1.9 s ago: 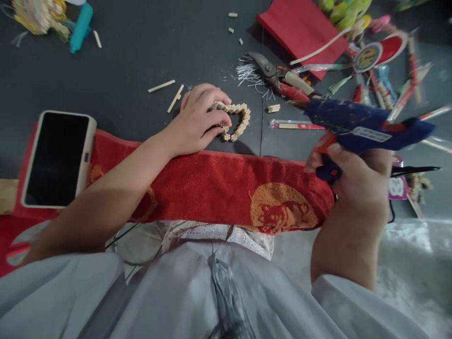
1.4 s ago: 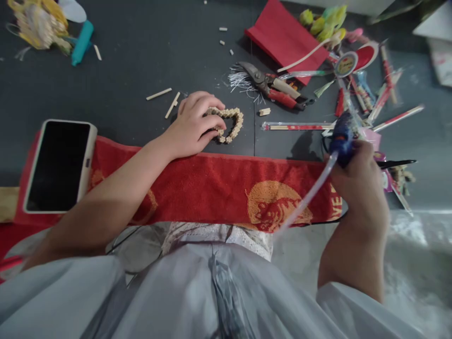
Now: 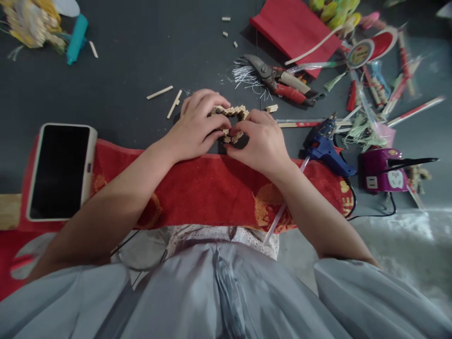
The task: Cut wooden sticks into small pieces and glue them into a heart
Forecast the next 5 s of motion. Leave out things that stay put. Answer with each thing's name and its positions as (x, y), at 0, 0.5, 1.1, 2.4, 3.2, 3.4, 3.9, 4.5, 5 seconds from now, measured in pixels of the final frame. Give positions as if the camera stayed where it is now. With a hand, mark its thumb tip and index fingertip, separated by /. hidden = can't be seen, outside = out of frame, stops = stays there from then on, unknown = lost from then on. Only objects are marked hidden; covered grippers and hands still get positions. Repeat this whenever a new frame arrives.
left hand: (223, 133)/(230, 131) (224, 133)/(231, 132) (225, 133)/(232, 133) (220, 134)/(228, 135) (211, 134)/(229, 124) (206, 129)/(226, 117) (195, 115)/(212, 105) (216, 136)/(223, 129) (220, 132)/(224, 132)

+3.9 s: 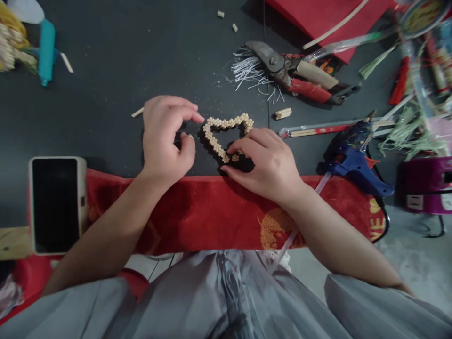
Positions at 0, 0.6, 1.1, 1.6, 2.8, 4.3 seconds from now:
left hand: (187, 134)/(205, 122) (214, 156)/(221, 148) (218, 151)/(223, 149) (219, 150)/(223, 150) (217, 150)/(227, 149) (211, 148)/(219, 145)
right hand: (226, 162)/(229, 157) (228, 158)/(231, 159) (228, 156)/(230, 160) (230, 154)/(231, 158) (229, 153)/(230, 157) (273, 216)/(277, 221)

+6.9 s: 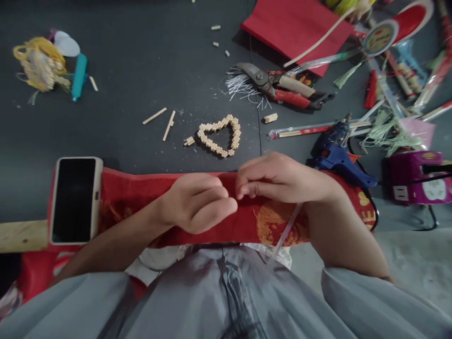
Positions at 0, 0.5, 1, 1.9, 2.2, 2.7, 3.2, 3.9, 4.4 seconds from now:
left hand: (224, 200)/(228, 211) (234, 188)/(228, 189) (238, 201)/(217, 209) (233, 191)/(227, 190) (228, 189)/(251, 184) (213, 172)/(231, 168) (218, 161)/(205, 115) stops
right hand: (238, 189)/(239, 201) (247, 190)/(247, 203) (229, 173)/(209, 173) (289, 145)/(303, 178) (377, 64)/(355, 103) (330, 88)/(334, 72) (247, 150)/(244, 93) (239, 149)/(236, 98) (237, 150)/(235, 99)

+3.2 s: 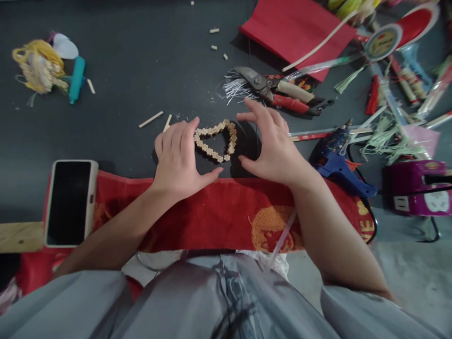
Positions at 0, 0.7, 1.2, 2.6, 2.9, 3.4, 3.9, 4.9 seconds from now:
right hand: (243, 156)/(239, 100) (235, 155)/(232, 104) (233, 156)/(230, 105) (237, 147)/(230, 105) (240, 144)/(229, 102) (239, 142)/(231, 95) stops

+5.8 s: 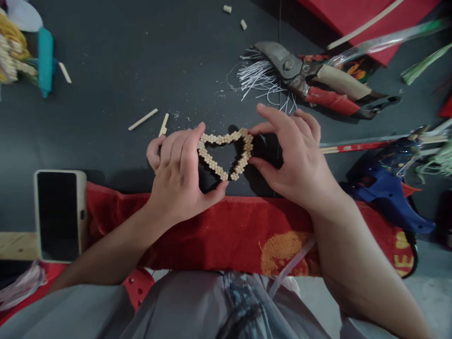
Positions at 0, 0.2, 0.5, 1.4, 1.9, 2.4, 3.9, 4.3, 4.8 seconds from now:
left hand: (225, 181)/(210, 127) (225, 181)/(209, 125) (226, 181)/(210, 126) (232, 196)/(244, 167) (233, 197)/(244, 168) (227, 188)/(234, 162) (204, 172)/(220, 147) (202, 174)/(220, 142) (201, 176)/(215, 143)
right hand: (253, 154)/(248, 102) (254, 153)/(248, 102) (256, 152)/(249, 101) (256, 150)/(236, 137) (252, 148)/(237, 150) (258, 149)/(241, 136) (270, 140)/(249, 133) stops

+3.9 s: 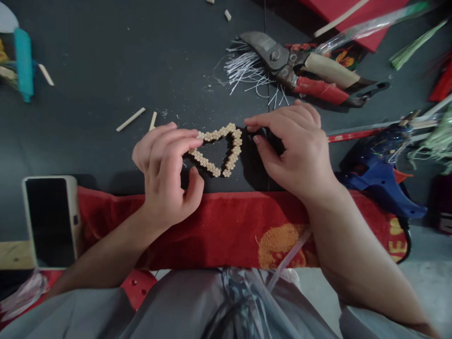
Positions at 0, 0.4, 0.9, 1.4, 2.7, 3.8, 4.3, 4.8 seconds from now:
left hand: (195, 171)/(208, 144) (193, 172)/(208, 138) (192, 174)/(204, 140) (191, 175)/(202, 141) (191, 172)/(209, 144) (200, 181)/(227, 169) (205, 181)/(226, 164) (186, 171)/(202, 152)
right hand: (260, 134)/(239, 128) (259, 135)/(239, 127) (260, 136)/(238, 127) (260, 136)/(239, 129) (257, 137)/(239, 131) (241, 146)/(237, 129) (247, 147)/(235, 132) (248, 150)/(239, 131)

